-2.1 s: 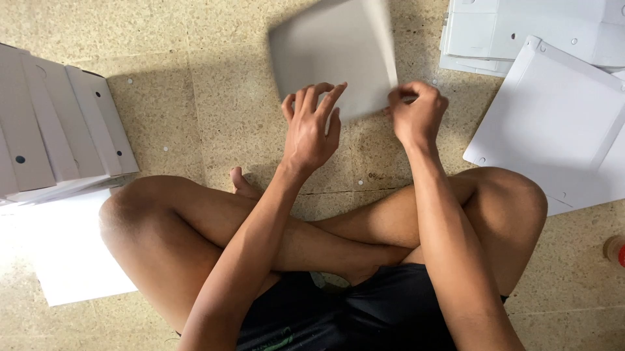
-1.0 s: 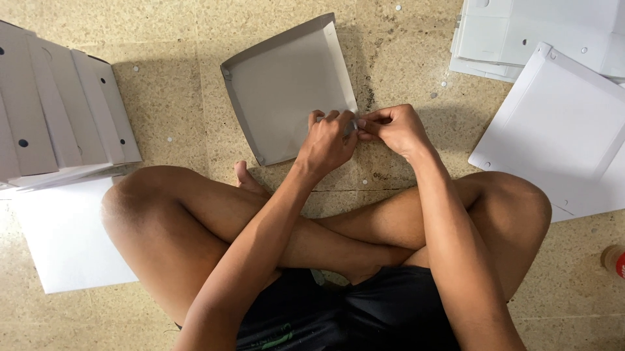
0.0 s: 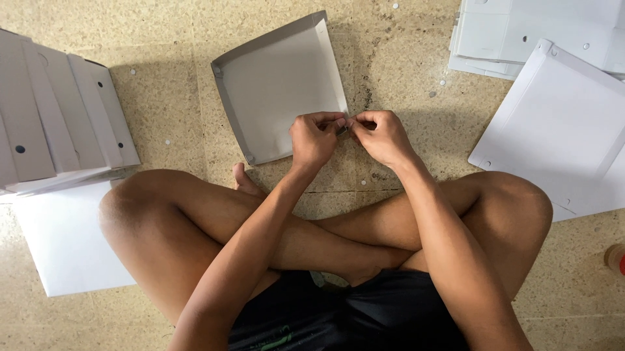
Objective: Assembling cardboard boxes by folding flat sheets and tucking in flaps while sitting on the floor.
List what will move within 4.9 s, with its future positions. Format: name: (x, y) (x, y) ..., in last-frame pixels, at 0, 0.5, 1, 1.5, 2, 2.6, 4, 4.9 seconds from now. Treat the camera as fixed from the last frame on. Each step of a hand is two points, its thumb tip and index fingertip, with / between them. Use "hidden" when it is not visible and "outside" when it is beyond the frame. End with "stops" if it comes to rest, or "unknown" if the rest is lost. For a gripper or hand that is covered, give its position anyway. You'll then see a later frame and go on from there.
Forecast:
shallow cardboard box lid: (281, 88) (279, 89) (282, 96) (293, 113) (306, 129) (300, 131) (299, 122) (297, 116)
left hand: (339, 122)/(341, 119) (334, 129)/(345, 116) (335, 133)/(341, 116) (326, 115)/(318, 85) (347, 133)/(347, 109) (348, 111)/(356, 90) (358, 77)/(334, 61) (357, 93)/(358, 86)
right hand: (351, 124)/(348, 128) (351, 122)/(345, 118) (348, 125)/(350, 129) (360, 141)/(363, 144) (370, 116)/(378, 96) (362, 110)/(363, 94) (367, 101)/(359, 103) (367, 94)/(362, 94)

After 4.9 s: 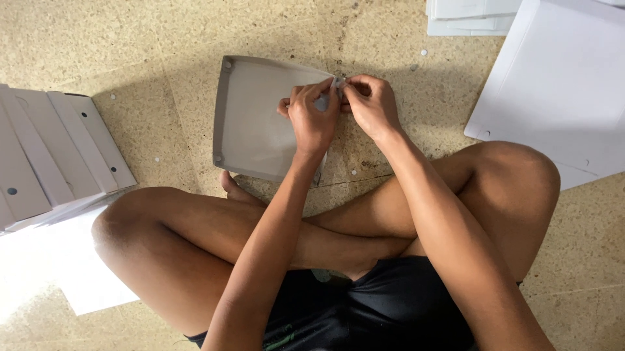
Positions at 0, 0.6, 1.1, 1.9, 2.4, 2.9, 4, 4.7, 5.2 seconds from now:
shallow cardboard box lid: (275, 119) (277, 118) (279, 122) (296, 132) (310, 139) (304, 132) (304, 128) (299, 110) (294, 108)
left hand: (332, 86)/(332, 79) (334, 89)/(334, 83) (335, 90)/(338, 82) (340, 85)/(344, 91) (242, 98)/(214, 76) (250, 90)/(256, 74) (274, 175)/(256, 143) (271, 157)/(262, 152) (281, 154)/(261, 142)
right hand: (343, 85)/(339, 87) (346, 89)/(344, 88) (342, 93)/(340, 85) (345, 85)/(342, 78) (360, 85)/(361, 78) (363, 87)/(352, 72) (361, 179)/(363, 131) (361, 158)/(362, 139) (349, 165)/(361, 119)

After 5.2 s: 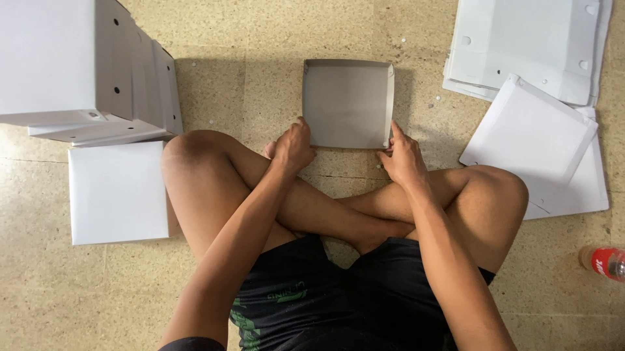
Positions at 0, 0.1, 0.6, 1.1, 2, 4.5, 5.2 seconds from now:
shallow cardboard box lid: (348, 104) (347, 105) (324, 77) (227, 72) (218, 68) stops
cardboard box blank with holes: (525, 41) (525, 41) (525, 41) (525, 41) (525, 41) (572, 10) outside
cardboard box blank with holes: hidden hidden hidden hidden hidden (449, 47) (505, 32)
left hand: (311, 151)/(300, 135) (308, 148)/(300, 136) (308, 125)/(280, 97) (302, 106)/(277, 89) (298, 115)/(283, 96) (403, 136)/(404, 86) (436, 115)/(450, 83)
right hand: (379, 154)/(395, 122) (382, 151)/(393, 125) (350, 126)/(347, 123) (274, 96)/(270, 103) (440, 78)/(468, 57) outside outside

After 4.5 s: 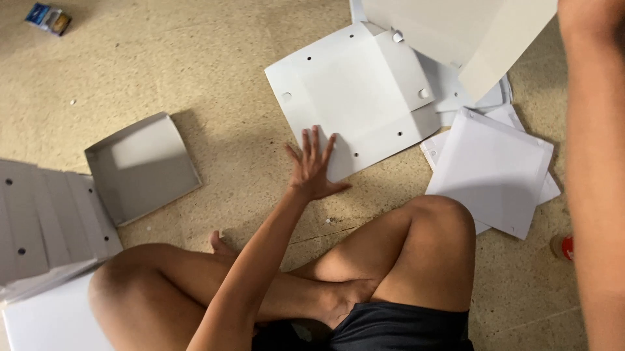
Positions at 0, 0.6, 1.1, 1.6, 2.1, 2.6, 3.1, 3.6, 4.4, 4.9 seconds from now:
cardboard box blank with holes: (459, 34) (600, 38) (555, 44) (487, 52) (280, 165) (285, 157) (271, 162) (280, 165) (278, 148) (258, 162)
cardboard box blank with holes: (352, 99) (411, 63) (432, 49) (404, 93) stops
left hand: (348, 182)/(332, 134) (378, 148)/(380, 115) (384, 119)/(414, 108) (338, 138)/(335, 135) (238, 221)/(212, 195) (242, 221)/(230, 204) (249, 217)/(226, 192) (252, 216)/(235, 198) (297, 221)/(294, 193) (320, 224)/(305, 196)
right hand: (524, 18)/(537, 7) outside unknown

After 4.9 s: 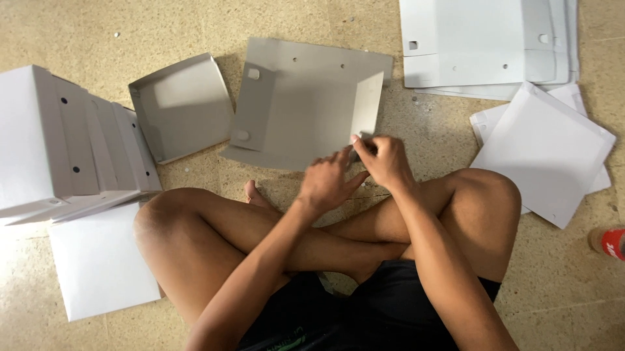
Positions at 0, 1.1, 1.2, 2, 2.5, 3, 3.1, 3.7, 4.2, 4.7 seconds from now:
cardboard box blank with holes: (305, 107) (309, 98) (308, 98) (303, 105) (292, 111) (295, 117) (297, 115) (314, 131) (312, 130) (304, 130)
left hand: (359, 177)/(345, 149) (347, 148)/(345, 141) (348, 148)/(345, 141) (338, 144)/(342, 140) (331, 147)/(337, 136) (337, 155)/(343, 138) (338, 158)/(346, 141) (362, 177)/(354, 151) (351, 186)/(372, 157) (350, 174)/(352, 157)
right hand: (356, 137)/(366, 160) (349, 146)/(356, 135) (349, 146)/(356, 135) (351, 144)/(352, 138) (337, 168)/(336, 139) (345, 153)/(346, 156) (347, 155)/(349, 166) (372, 124)/(391, 129) (400, 125)/(403, 125) (364, 128)/(367, 121)

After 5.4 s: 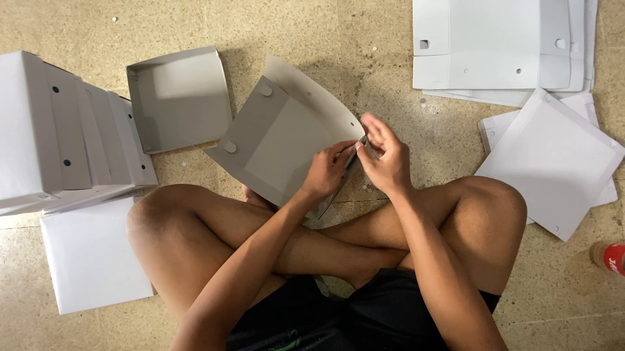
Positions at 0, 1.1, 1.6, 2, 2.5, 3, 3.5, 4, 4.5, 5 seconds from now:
cardboard box blank with holes: (291, 137) (288, 138) (286, 137) (285, 137) (316, 101) (327, 92) (328, 109) (324, 126) (316, 141) (315, 143)
left hand: (348, 150)/(355, 142) (344, 140)/(351, 133) (347, 143)/(351, 130) (346, 146)/(351, 132) (345, 182)/(340, 167) (310, 160)/(306, 160) (287, 162)/(293, 168) (336, 157)/(330, 121) (344, 160)/(351, 131) (342, 158)/(345, 129)
right hand: (358, 144)/(371, 113) (358, 141)/(364, 132) (355, 144)/(356, 132) (347, 145)/(358, 127) (379, 146)/(400, 132) (351, 162)/(366, 145) (362, 140)/(376, 128) (386, 134)/(402, 116) (387, 136)/(386, 146) (386, 141)/(388, 143)

